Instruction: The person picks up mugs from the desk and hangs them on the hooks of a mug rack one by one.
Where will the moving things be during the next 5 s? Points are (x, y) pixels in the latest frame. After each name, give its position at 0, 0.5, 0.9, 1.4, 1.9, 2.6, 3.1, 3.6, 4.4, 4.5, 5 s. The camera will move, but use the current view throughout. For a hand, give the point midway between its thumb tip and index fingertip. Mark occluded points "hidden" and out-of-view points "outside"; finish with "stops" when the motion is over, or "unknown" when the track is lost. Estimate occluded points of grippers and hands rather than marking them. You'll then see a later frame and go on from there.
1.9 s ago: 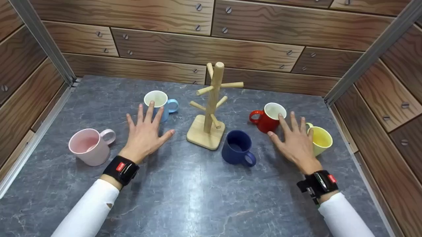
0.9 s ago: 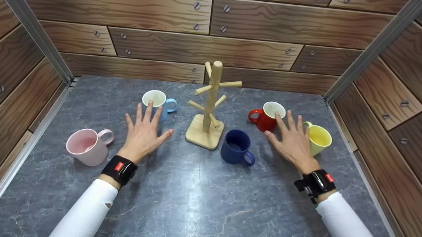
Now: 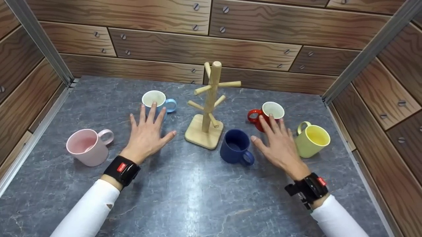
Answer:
dark blue mug: (235, 147) (235, 147) (235, 147) (234, 145) (231, 149) (223, 153) (220, 153) (210, 150) (204, 139) (203, 138) (202, 135)
right hand: (261, 130) (249, 138) (243, 142) (241, 145) (237, 148) (230, 154) (228, 154) (240, 148) (231, 131) (231, 129) (229, 126)

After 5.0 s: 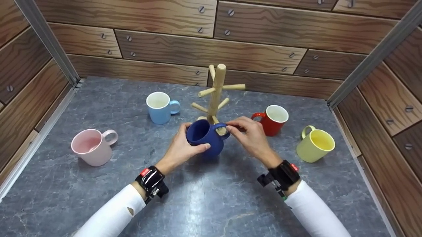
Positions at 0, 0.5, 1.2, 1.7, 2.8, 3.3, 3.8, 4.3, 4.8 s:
left hand: (209, 138) (207, 136) (206, 134) (205, 133) (197, 126) (194, 129) (184, 129) (179, 129) (176, 131)
right hand: (232, 129) (229, 125) (227, 122) (226, 121) (253, 123) (269, 127) (295, 129) (311, 129) (315, 130)

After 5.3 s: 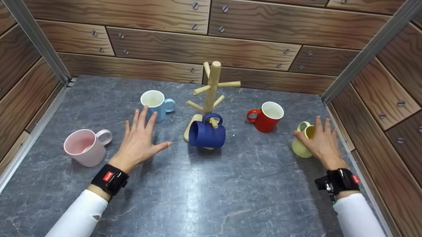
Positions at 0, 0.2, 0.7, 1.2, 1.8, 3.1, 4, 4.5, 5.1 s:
yellow mug: (306, 141) (306, 141) (306, 141) (305, 137) (285, 134) (230, 130) (211, 120) (205, 113) (205, 112)
right hand: (311, 127) (310, 128) (310, 133) (310, 130) (292, 128) (247, 125) (223, 114) (217, 106) (217, 104)

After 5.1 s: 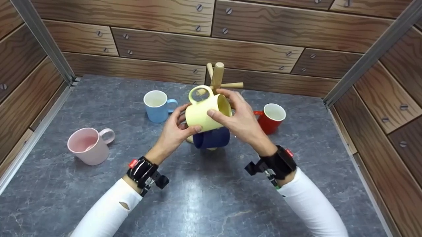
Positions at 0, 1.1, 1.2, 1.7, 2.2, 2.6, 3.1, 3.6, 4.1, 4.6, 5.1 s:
wooden mug rack: (217, 81) (217, 81) (217, 81) (217, 81) (217, 81) (217, 81) (216, 91) (221, 94) (224, 107) (226, 112) (226, 113)
left hand: (203, 117) (199, 115) (198, 115) (194, 105) (210, 100) (215, 101) (210, 99) (210, 95) (211, 89) (215, 85) (212, 83)
right hand: (219, 105) (222, 109) (223, 109) (247, 103) (250, 91) (240, 87) (243, 89) (247, 94) (247, 104) (240, 112) (255, 107)

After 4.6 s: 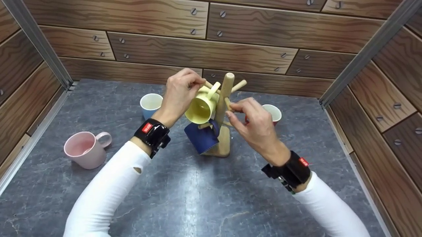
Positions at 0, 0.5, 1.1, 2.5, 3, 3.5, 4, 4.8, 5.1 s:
red mug: (272, 115) (272, 115) (272, 115) (262, 122) (265, 123) (270, 125) (267, 133) (253, 143) (246, 144)
left hand: (210, 87) (207, 85) (181, 102) (178, 119) (178, 119) (180, 119) (184, 117) (204, 128) (225, 144)
right hand: (235, 113) (249, 108) (272, 105) (262, 118) (268, 118) (278, 119) (276, 126) (264, 132) (258, 132)

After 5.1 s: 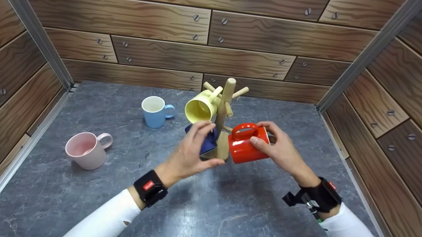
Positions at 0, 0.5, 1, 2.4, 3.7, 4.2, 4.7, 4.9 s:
red mug: (248, 144) (239, 141) (234, 132) (229, 126) stops
wooden mug rack: (221, 118) (221, 118) (221, 118) (221, 118) (221, 118) (225, 95) stops
left hand: (225, 146) (234, 149) (227, 141) (222, 134) (241, 118) (240, 118) stops
right hand: (258, 136) (249, 132) (244, 123) (240, 116) (235, 87) (234, 87) (236, 88) (237, 89)

